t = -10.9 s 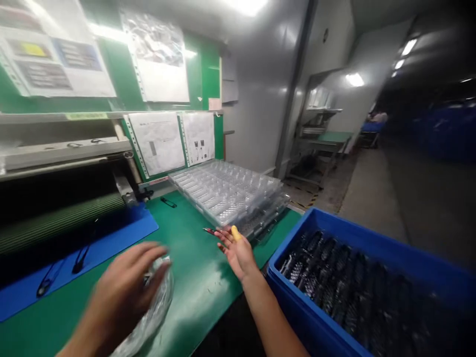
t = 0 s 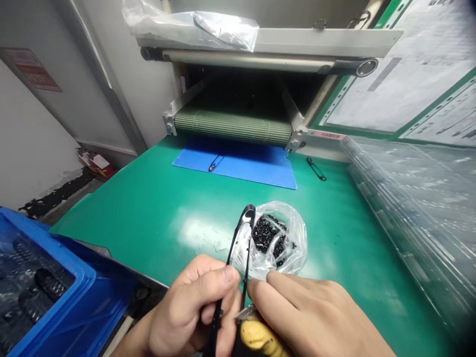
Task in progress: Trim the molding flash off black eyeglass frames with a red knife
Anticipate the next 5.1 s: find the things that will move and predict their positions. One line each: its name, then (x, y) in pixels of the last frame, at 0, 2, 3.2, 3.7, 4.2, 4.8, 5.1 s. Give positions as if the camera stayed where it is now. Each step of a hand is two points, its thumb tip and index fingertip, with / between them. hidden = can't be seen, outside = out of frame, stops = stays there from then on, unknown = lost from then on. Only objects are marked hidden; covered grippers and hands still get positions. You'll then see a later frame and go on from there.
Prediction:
red utility knife: (247, 314) (263, 270) (355, 217) (314, 231) (327, 248) (320, 264) (319, 262)
black plastic frame with a wide end: (234, 278) hidden (327, 246) (323, 236) stops
slim black plastic frame: (216, 163) (216, 163) (234, 164) (270, 210) (278, 232) (274, 247) (274, 247)
right hand: (253, 321)/(273, 339) (254, 276)/(261, 289) (332, 208)/(319, 206) (294, 222)/(279, 239) (302, 234)/(280, 257) (286, 256)/(275, 285) (286, 249)/(272, 277)

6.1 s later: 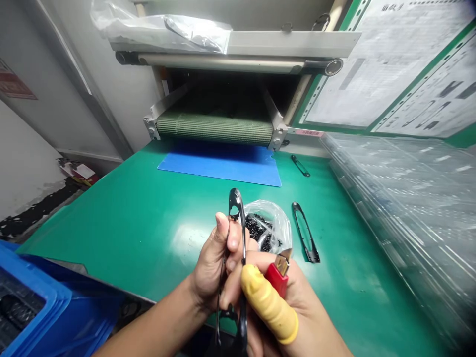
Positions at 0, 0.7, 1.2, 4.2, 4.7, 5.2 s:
red utility knife: (277, 278) (285, 269) (287, 258) hidden hidden hidden
slim black plastic frame: (234, 270) (242, 261) (232, 246) hidden hidden (260, 228)
left hand: (220, 212)/(233, 248) (228, 208)/(238, 245) (245, 209)/(243, 212) unknown
right hand: (243, 263)/(209, 310) (251, 253)/(226, 291) (263, 245)/(246, 245) unknown

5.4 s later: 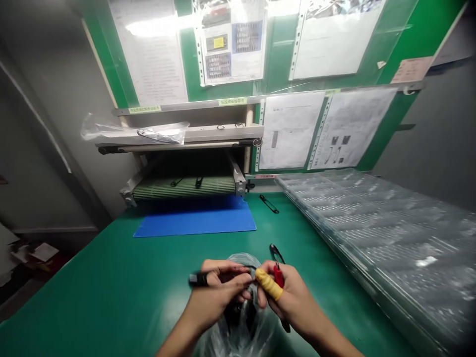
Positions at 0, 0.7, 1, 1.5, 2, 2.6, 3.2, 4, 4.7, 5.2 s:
red utility knife: (278, 277) outside outside outside (245, 343) (255, 287) (222, 350) (226, 335) (237, 334) (268, 261)
slim black plastic frame: (222, 276) outside outside outside outside outside outside outside (216, 354) (180, 320)
left hand: (255, 279)/(251, 273) (231, 329)/outside outside outside (236, 336)/outside (214, 329)/(238, 323) (216, 347)/outside (221, 341)/outside (229, 343)/outside (184, 308)/(199, 310)
right hand: (256, 266)/(261, 281) outside outside outside unknown

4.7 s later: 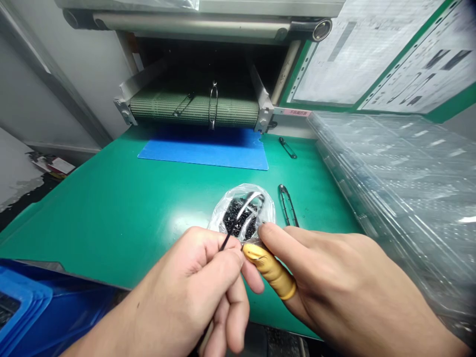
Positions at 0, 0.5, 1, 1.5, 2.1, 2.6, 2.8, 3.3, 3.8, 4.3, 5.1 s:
red utility knife: (254, 241) (294, 187) (320, 190) (319, 187) (319, 190) (318, 179) (315, 205) (263, 229) (235, 239) (243, 264) (243, 250)
slim black plastic frame: (232, 253) (188, 222) (167, 214) stops
black plastic frame with a wide end: (213, 105) (213, 105) (213, 105) (208, 129) (186, 144) (253, 152) (216, 162) hidden (86, 262) (73, 269) (184, 258)
left hand: (245, 246)/(257, 285) (192, 215)/(206, 219) (217, 135)/(211, 133) (217, 124)/(215, 129) (203, 144)/(200, 139) (237, 207)/(277, 195) (211, 214)/(249, 198) (195, 196)/(222, 218) (193, 222)/(214, 229) (198, 239)/(219, 243) (210, 236)/(216, 252)
right hand: (274, 249)/(270, 261) (290, 195)/(288, 206) (310, 186)/(305, 195) (307, 185)/(301, 192) (305, 184)/(304, 192) (278, 165)/(261, 192) (275, 195)/(255, 204) (246, 242)/(245, 239) (213, 265)/(246, 251) (216, 268)/(243, 279) (211, 273)/(251, 264)

